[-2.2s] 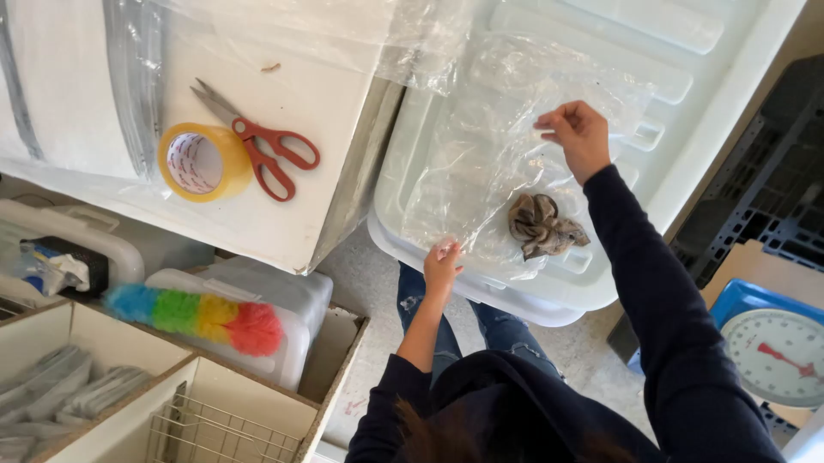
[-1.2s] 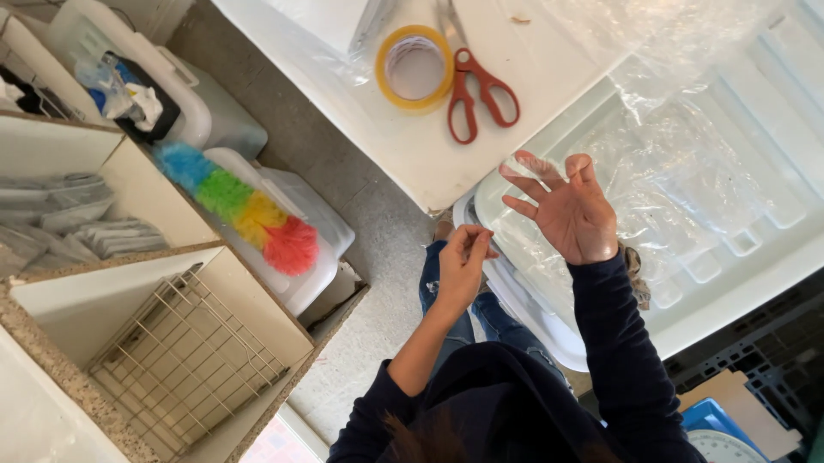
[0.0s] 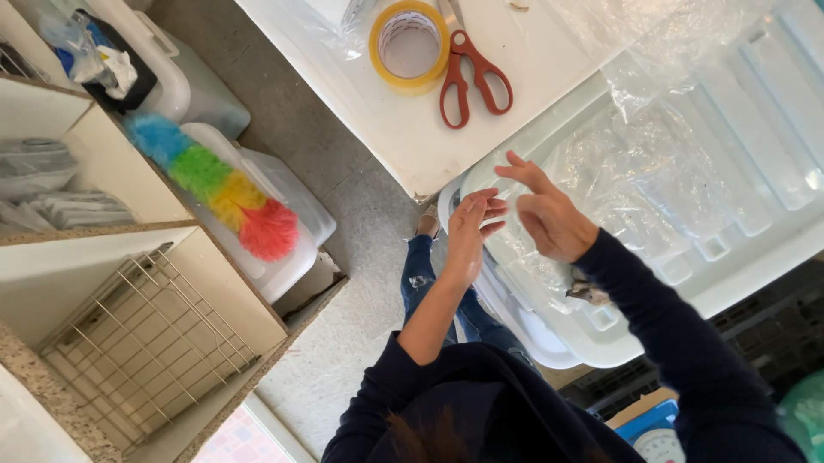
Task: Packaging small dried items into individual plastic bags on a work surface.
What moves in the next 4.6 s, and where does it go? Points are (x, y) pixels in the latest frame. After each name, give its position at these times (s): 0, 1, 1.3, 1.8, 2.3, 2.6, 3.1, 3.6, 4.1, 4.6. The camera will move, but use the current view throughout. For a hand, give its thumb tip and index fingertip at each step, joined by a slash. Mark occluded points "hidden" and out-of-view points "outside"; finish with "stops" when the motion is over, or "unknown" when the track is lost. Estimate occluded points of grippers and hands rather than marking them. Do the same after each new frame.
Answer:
clear plastic bag: (624, 193) (624, 193) (624, 193) (624, 193) (624, 193) (624, 193) (624, 193) (633, 218) (625, 221) (635, 219)
crumpled brown rag: (587, 291) (587, 291) (587, 291) (587, 291) (587, 291) (587, 291) (610, 287) (648, 336) stops
strip of clear tape: (505, 190) (481, 171) (482, 166) (472, 171) hidden hidden hidden hidden hidden hidden
left hand: (483, 198)/(497, 190) (495, 187)/(479, 184) (484, 181)/(468, 178) (481, 186)/(459, 186) (490, 217)/(477, 214) (489, 243)/(485, 240) (507, 243)/(493, 242) (525, 241)/(519, 247) (519, 236)/(516, 242) (530, 242)/(522, 246)
right hand: (517, 211)/(519, 216) (487, 167)/(484, 154) (478, 169)/(506, 146) (479, 156)/(475, 126) (464, 157)/(458, 133) (525, 244)/(537, 227) (608, 308)/(626, 288) (571, 292)/(580, 281) (546, 275)/(544, 275) (538, 278)/(548, 277)

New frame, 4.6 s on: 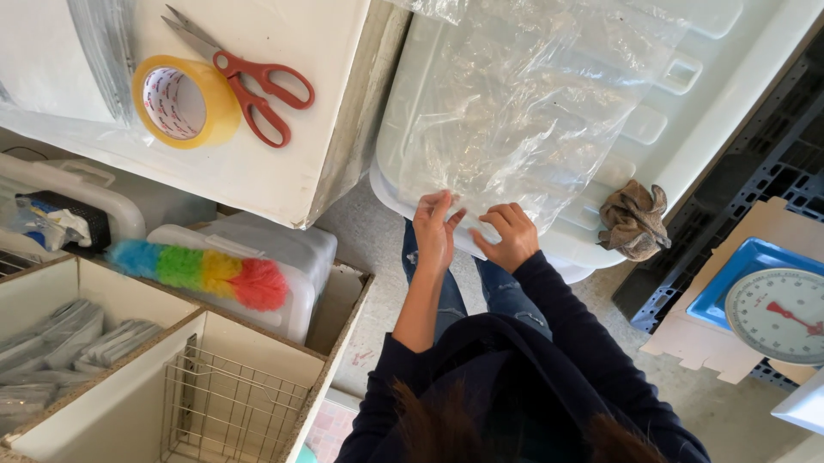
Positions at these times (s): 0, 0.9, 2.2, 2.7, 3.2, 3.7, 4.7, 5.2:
clear plastic bag: (534, 116) (531, 125) (502, 113) (505, 112) (504, 129) stops
strip of clear tape: hidden hidden (424, 204) (439, 203) (471, 181) (596, 66) (403, 193) (381, 221)
left hand: (448, 194)/(444, 202) (428, 192)/(433, 202) (417, 189)/(414, 200) (421, 195)/(415, 202) (402, 213)/(398, 216) (393, 209)/(389, 221) (383, 172)/(389, 168) (353, 200)/(351, 191)
right hand: (473, 226)/(481, 220) (437, 207)/(440, 205) (434, 201)/(447, 197) (453, 201)/(455, 201) (486, 168)/(483, 163) (634, 54)/(616, 55) (458, 235)/(459, 237) (437, 255)/(417, 256)

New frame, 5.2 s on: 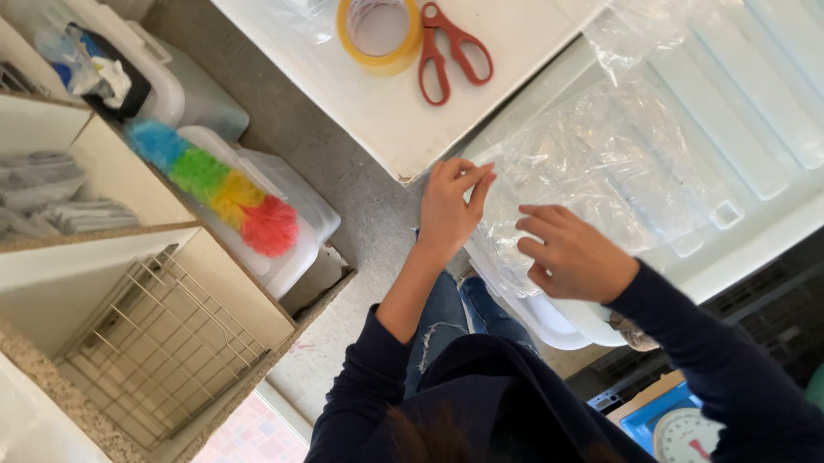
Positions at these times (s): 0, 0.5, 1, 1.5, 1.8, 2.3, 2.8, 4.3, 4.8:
clear plastic bag: (586, 180) (586, 180) (586, 180) (586, 180) (586, 180) (586, 180) (586, 180) (586, 180) (599, 205)
crumpled brown rag: (633, 331) (633, 331) (633, 331) (633, 331) (633, 331) (633, 331) (633, 331) (633, 331) (668, 296)
strip of clear tape: (505, 206) (400, 225) (322, 158) (322, 125) (307, 112) (321, 117) (326, 114) hidden hidden
left hand: (493, 176)/(492, 168) (391, 211)/(372, 177) (337, 143)/(310, 107) (331, 106)/(312, 86) (315, 100)/(287, 81) (308, 95)/(292, 87) (321, 109)/(296, 95) (449, 215)/(449, 226) (478, 226)/(474, 226)
right hand: (537, 256)/(523, 249) (427, 276)/(414, 270) (335, 228)/(323, 222) (305, 191)/(300, 178) (302, 177)/(300, 171) (319, 166)/(320, 160) (329, 148)/(332, 136) (478, 272)/(475, 269) (651, 313)/(677, 288)

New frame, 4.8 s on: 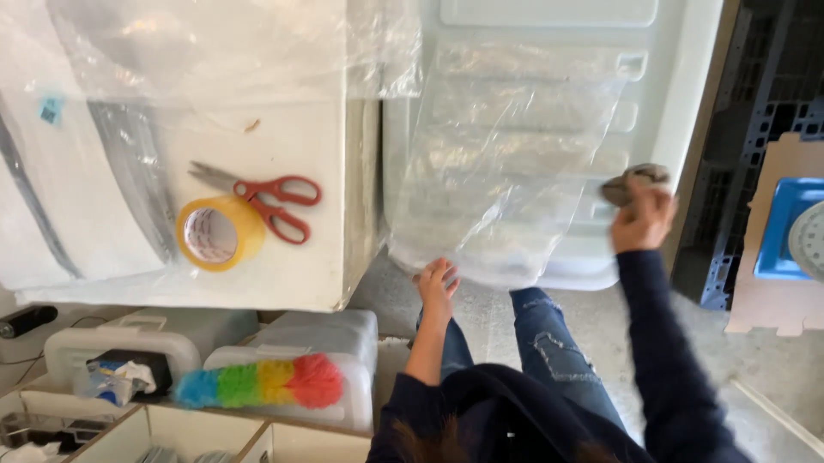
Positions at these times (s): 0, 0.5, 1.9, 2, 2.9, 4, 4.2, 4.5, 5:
clear plastic bag: (509, 167) (491, 178) (525, 156) (549, 133) (587, 164) (571, 144) (561, 142) (571, 136) (578, 146)
crumpled brown rag: (635, 186) (518, 120) (665, 135) (674, 173) (724, 259) (477, 178) (533, 43) (535, 128) (526, 164)
left hand: (442, 260)/(442, 261) (429, 268)/(431, 274) (437, 186)/(435, 181) (472, 154)/(476, 141) (563, 266)/(556, 238) (499, 254)/(484, 227) (502, 251)/(484, 221) (448, 189)/(451, 193) (437, 100)/(433, 104)
right hand: (637, 211)/(633, 176) (523, 132)/(511, 123) (650, 165)/(661, 143) (690, 173)/(687, 162) (738, 259)/(737, 257) (473, 184)/(459, 195) (535, 44)/(517, 34) (526, 138)/(510, 125) (515, 184)/(504, 163)

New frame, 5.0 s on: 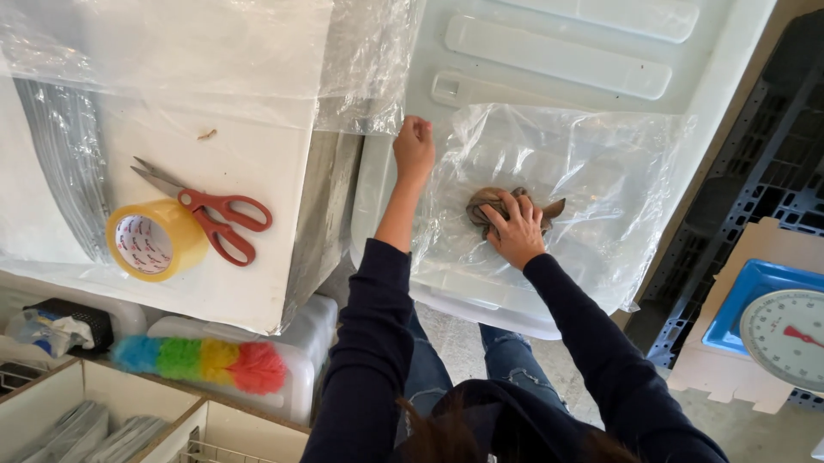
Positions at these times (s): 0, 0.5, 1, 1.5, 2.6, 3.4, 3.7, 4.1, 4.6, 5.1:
clear plastic bag: (560, 206) (562, 203) (555, 196) (539, 188) (530, 191) (532, 194) (537, 200) (541, 196) (529, 193) (465, 201)
crumpled brown rag: (505, 211) (506, 211) (500, 202) (510, 62) (583, 139) (713, 300) (576, 341) (550, 335) (557, 322) (584, 260)
left hand: (429, 124)/(425, 126) (446, 105)/(449, 112) (432, 242)/(426, 231) (446, 271)/(441, 248) (529, 200)/(530, 161) (526, 220)/(540, 181) (423, 225)/(401, 215) (437, 198)/(419, 196) (409, 178)/(409, 182) (368, 174)/(360, 170)
right hand: (491, 227)/(483, 205) (487, 228)/(486, 208) (491, 217)/(482, 197) (499, 66)/(490, 59) (590, 141)/(580, 132) (717, 321)/(726, 292) (590, 357)/(588, 328) (563, 361)/(549, 332) (566, 350)/(556, 326) (559, 274)/(584, 246)

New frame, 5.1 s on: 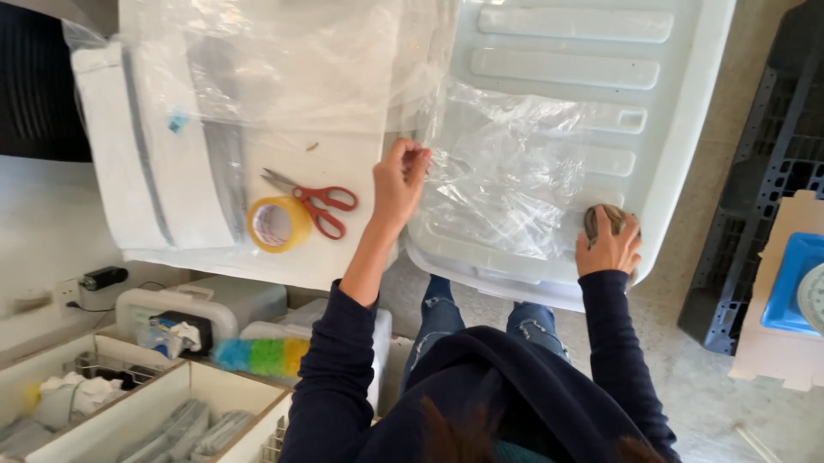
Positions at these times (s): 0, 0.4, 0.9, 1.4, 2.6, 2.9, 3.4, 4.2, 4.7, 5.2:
clear plastic bag: (496, 167) (441, 214) (405, 226) (386, 252) (398, 263) (384, 274) (343, 282) (350, 271) (347, 269) (333, 278)
crumpled brown rag: (606, 226) (604, 254) stops
left hand: (427, 152)/(421, 152) (409, 178)/(406, 178) (379, 227)/(380, 236) (376, 262)/(373, 265) (295, 247)/(304, 252) (321, 262)/(331, 274) (316, 275)/(329, 284) (316, 256)/(322, 265) (319, 280)/(325, 283) (313, 280)/(321, 291)
right hand: (584, 236)/(602, 210) (429, 214)/(434, 204) (414, 241)/(422, 229) (368, 281)/(374, 278) (369, 269)/(381, 268) (350, 296)/(359, 284) (325, 287)/(322, 290) (319, 282)/(330, 290) (309, 301)/(311, 298) (318, 292)/(314, 294)

